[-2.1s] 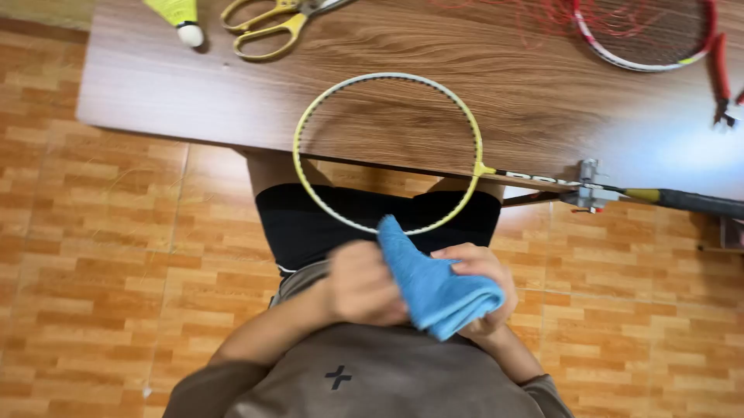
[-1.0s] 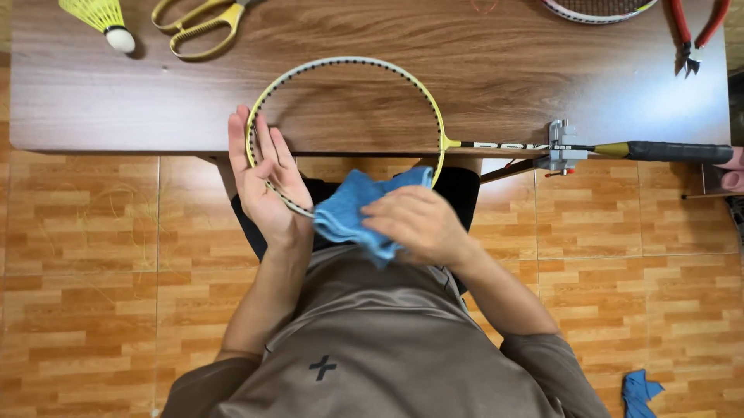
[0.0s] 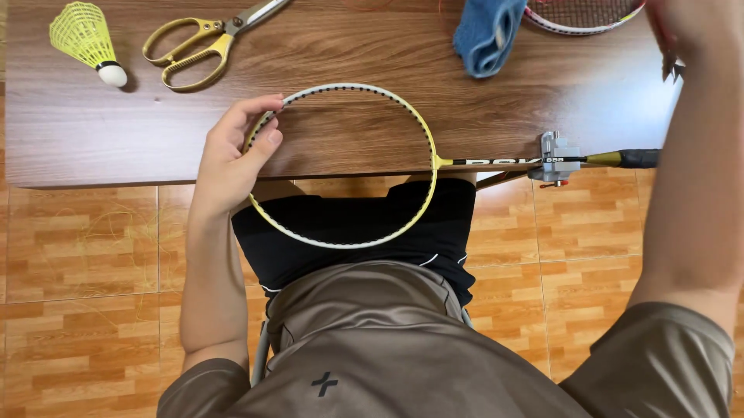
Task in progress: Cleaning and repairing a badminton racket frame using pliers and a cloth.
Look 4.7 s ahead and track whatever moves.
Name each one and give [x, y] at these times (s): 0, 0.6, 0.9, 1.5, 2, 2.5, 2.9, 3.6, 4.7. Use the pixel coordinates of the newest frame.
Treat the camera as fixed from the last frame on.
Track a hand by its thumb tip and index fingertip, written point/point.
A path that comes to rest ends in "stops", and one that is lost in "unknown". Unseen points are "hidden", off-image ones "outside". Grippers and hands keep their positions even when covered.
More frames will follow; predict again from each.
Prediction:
red-handled cutting pliers: [672, 56] [686, 40] [701, 35] [635, 171] [492, 211] [478, 205] [475, 224] [472, 214] [291, 161]
left hand: [279, 133]/[280, 105] [267, 118]/[267, 93] [268, 122]/[264, 90] [251, 149]/[236, 108] [247, 154]/[241, 117] [241, 154]/[242, 118] [239, 155]/[239, 120] [236, 156]/[237, 121] [198, 186]/[208, 135]
right hand: outside [688, 44]/[696, 50] [703, 43]/[699, 55] [702, 183]/[609, 162] [497, 234]/[474, 208] [484, 208]/[451, 197] [456, 203]/[447, 201] [457, 200]/[443, 203] [310, 115]/[299, 109]

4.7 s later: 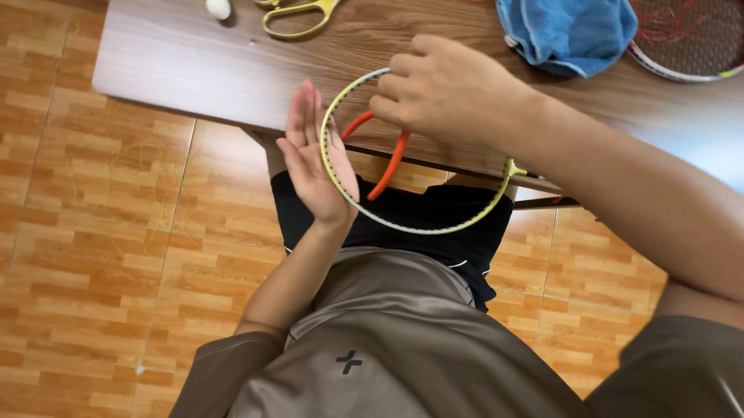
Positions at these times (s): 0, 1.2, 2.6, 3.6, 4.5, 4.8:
red-handled cutting pliers: [384, 139] [415, 95] [538, 67] [428, 193] [491, 269] [522, 281]
left hand: [279, 140]/[301, 93] [314, 148]/[326, 164] [321, 125]/[346, 115] [366, 160]/[399, 154] [468, 271]/[466, 267] [456, 267]/[463, 256]
right hand: [407, 100]/[397, 92] [434, 75]/[449, 62] [513, 91]/[540, 69] [453, 95]/[468, 83] [494, 268]/[496, 262] [537, 277]/[533, 272]

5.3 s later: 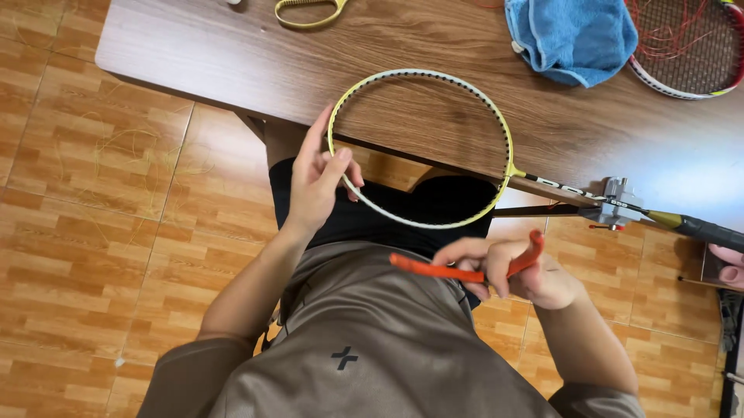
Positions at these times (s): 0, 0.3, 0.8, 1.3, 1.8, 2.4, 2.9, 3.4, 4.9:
red-handled cutting pliers: [488, 269] [505, 225] [452, 139] [381, 124] [371, 125] [369, 112] [373, 123] [374, 116] [387, 118]
left hand: [342, 151]/[328, 108] [347, 145]/[332, 95] [337, 134]/[332, 96] [333, 134]/[340, 102] [340, 131]/[335, 97] [343, 119]/[339, 82] [336, 104]/[357, 76] [340, 101]/[345, 79] [343, 87]/[336, 102]
right hand: [538, 262]/[504, 294] [565, 245]/[521, 265] [447, 175]/[453, 155] [389, 150]/[386, 95] [376, 146]/[377, 107] [379, 120]/[390, 111] [381, 120]/[383, 114] [379, 116]/[390, 107] outside

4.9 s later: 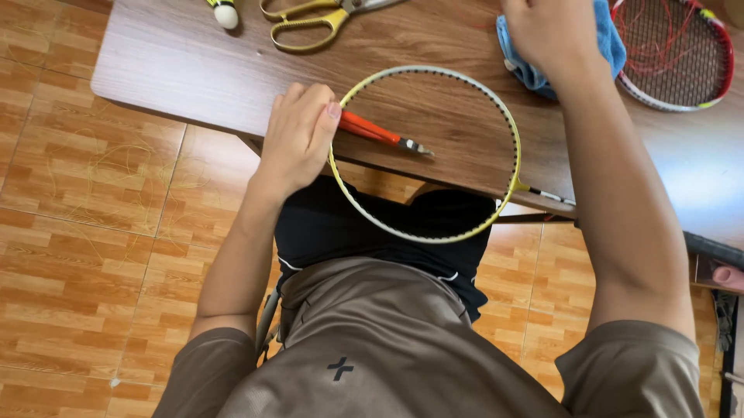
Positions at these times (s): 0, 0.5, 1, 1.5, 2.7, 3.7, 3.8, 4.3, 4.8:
red-handled cutting pliers: [381, 134] [378, 135] [375, 129] [380, 124] [370, 123] [383, 126] [382, 123] [392, 123] [395, 127]
gold-handled scissors: [329, 15] outside outside [376, 70] [377, 85] [419, 75] [494, 101] [620, 243] [563, 203]
left hand: [338, 105]/[331, 119] [336, 111]/[330, 119] [332, 102]/[329, 114] [334, 94]/[335, 107] [327, 98]/[335, 106] [331, 99]/[332, 109] [330, 97]/[332, 108] [341, 93]/[338, 109] [351, 87]/[356, 102]
right hand: outside/[520, 3] [362, 23]/outside [429, 16]/outside [417, 135]/[428, 104] [409, 150]/[416, 119] [438, 155]/[452, 123] [492, 171]/[525, 154] [568, 259]/[567, 258] [489, 221]/[480, 220]

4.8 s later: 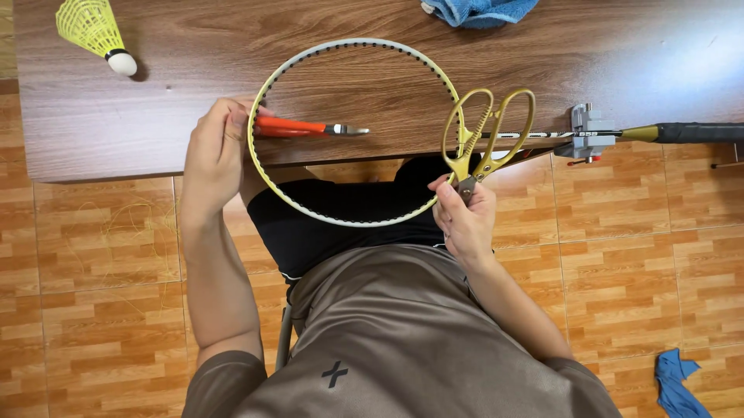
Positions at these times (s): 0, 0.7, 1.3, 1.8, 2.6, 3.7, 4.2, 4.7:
red-handled cutting pliers: [307, 128] [300, 161] [214, 282] [395, 268] [450, 238] [438, 199] [432, 194] [428, 189]
gold-handled scissors: [479, 153] [479, 146] [509, 176] [493, 260] [488, 234] [482, 206] [505, 201] [483, 180]
left hand: [241, 105]/[260, 117] [244, 170]/[242, 175] [149, 237]/[179, 245] [347, 284]/[352, 273] [442, 254]/[431, 227] [448, 197]/[436, 167] [450, 197]/[439, 180] [445, 193]/[439, 163]
right hand: [444, 185]/[436, 187] [455, 185]/[442, 191] [468, 193]/[463, 216] [455, 303]/[456, 281] [462, 264]/[465, 240] [450, 233]/[449, 221] [493, 214]/[477, 210] [481, 201]/[471, 192]

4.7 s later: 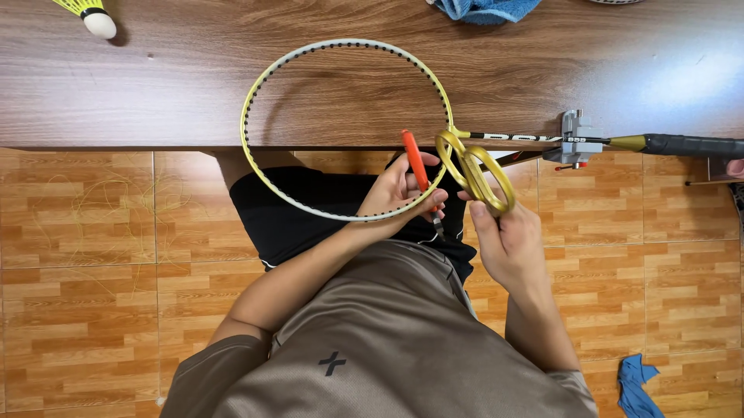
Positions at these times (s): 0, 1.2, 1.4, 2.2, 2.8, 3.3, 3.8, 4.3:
gold-handled scissors: [479, 180] [457, 180] [450, 171] [449, 173] [446, 174] [453, 168] [470, 162] [445, 166]
right hand: [475, 201]/[466, 191] [474, 195]/[472, 178] [468, 187]/[466, 167] [459, 187]/[459, 172] [454, 185]/[452, 171] [460, 179]/[464, 169] [470, 171]/[472, 166] [460, 182]/[464, 171]

